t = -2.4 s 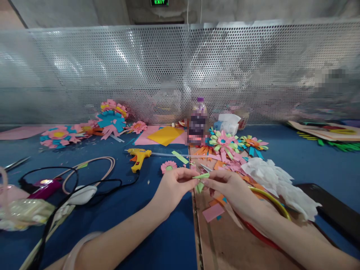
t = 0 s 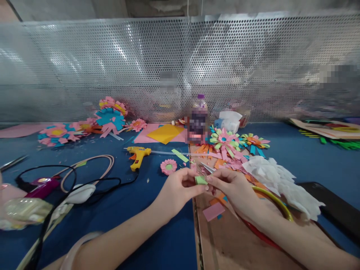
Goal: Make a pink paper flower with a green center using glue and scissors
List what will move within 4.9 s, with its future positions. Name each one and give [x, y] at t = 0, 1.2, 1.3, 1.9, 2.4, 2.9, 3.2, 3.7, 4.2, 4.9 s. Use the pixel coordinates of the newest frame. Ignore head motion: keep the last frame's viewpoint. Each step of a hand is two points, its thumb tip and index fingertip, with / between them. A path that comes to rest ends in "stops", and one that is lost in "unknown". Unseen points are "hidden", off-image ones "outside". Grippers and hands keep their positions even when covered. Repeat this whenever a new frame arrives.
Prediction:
left hand: [209, 188]/[203, 180] [207, 190]/[209, 182] [207, 190]/[209, 183] [206, 187]/[208, 181] [206, 187]/[209, 181] [206, 185]/[207, 183] [205, 187]/[205, 186] [206, 187]/[206, 187] [208, 189]/[207, 187] [205, 186]/[203, 184]

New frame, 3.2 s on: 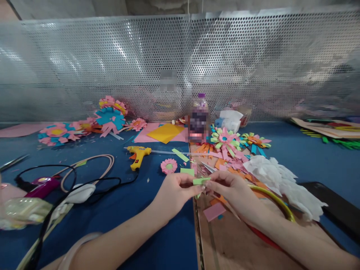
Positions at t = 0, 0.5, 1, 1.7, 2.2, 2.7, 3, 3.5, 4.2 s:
light green paper piece with pointed corner: [200, 181] [201, 182] [201, 183] [201, 184] [200, 179] [201, 177] [200, 177] [203, 182] [205, 188]
left hand: [206, 187]/[206, 186] [207, 188]/[207, 187] [208, 189]/[208, 188] [206, 187]/[203, 184] [204, 181]/[201, 181] [202, 178]/[202, 179] [202, 177]/[201, 181] [205, 181]/[204, 183] [208, 186]/[207, 186]
right hand: [205, 182]/[206, 186] [207, 182]/[207, 184] [210, 181]/[211, 185] [208, 180]/[209, 187] [200, 188]/[201, 202] [201, 185]/[208, 198] [200, 188]/[202, 197] [204, 186]/[209, 196] [211, 183]/[215, 195]

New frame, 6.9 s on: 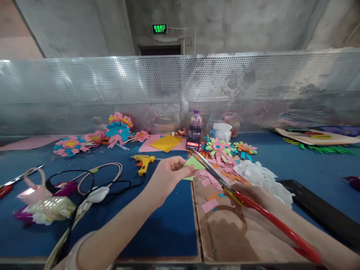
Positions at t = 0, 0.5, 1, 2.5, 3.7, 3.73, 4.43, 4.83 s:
light green paper piece with pointed corner: [193, 165] [198, 166] [200, 166] [219, 169] [217, 163] [216, 163] [217, 157] [210, 145]
large scissors with red and yellow handles: hidden [239, 198] hidden [255, 202] [272, 208] [271, 208] [252, 207] [231, 195]
left hand: [196, 166]/[192, 172] [200, 169]/[200, 173] [202, 171]/[204, 173] [219, 174]/[221, 174] [220, 171]/[217, 172] [220, 170]/[217, 172] [213, 160]/[213, 164] [212, 150]/[209, 147]

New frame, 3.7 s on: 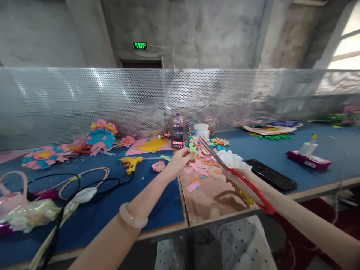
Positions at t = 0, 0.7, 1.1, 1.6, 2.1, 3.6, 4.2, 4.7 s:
light green paper piece with pointed corner: [193, 149] [192, 142] [185, 131] [193, 132] [197, 134] [200, 134] [171, 150] [159, 179]
large scissors with red and yellow handles: [231, 172] [220, 176] [206, 171] [204, 172] [208, 173] [209, 172] [210, 175] [209, 188]
left hand: [197, 154]/[195, 157] [190, 145]/[190, 149] [186, 134]/[184, 133] [192, 134]/[189, 130] [195, 137]/[193, 134] [199, 135]/[198, 133] [170, 150]/[172, 149] [159, 176]/[160, 175]
right hand: [226, 172]/[229, 179] [215, 181]/[216, 185] [201, 175]/[201, 178] [199, 177]/[200, 180] [200, 177]/[201, 180] [202, 174]/[206, 185] [203, 173]/[210, 179] [196, 168]/[201, 166]

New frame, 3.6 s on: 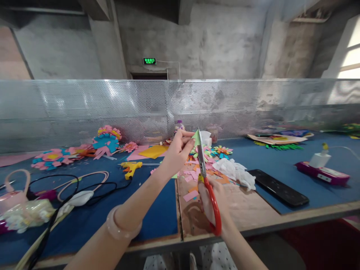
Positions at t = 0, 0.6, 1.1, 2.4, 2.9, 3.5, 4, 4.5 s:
light green paper piece with pointed corner: [196, 139] [170, 156] [156, 185] stops
light green paper rectangle: [175, 176] [175, 176] [175, 176] [173, 161] [170, 158] [173, 157] [172, 154] [170, 153]
large scissors with red and yellow handles: [204, 178] [207, 183] [205, 197] stops
left hand: [195, 140]/[195, 138] [168, 155]/[170, 154] [156, 182]/[158, 181] [172, 158]/[173, 162] [171, 158]/[170, 157] [178, 162]/[175, 156] [175, 158]/[174, 153] [169, 151]/[168, 150]
right hand: [199, 182]/[202, 193] [202, 181]/[209, 189] [195, 176]/[200, 174] [173, 162]/[174, 163] [173, 161]/[171, 162] [176, 155]/[177, 156] [176, 154]/[176, 155] [174, 158]/[170, 157]

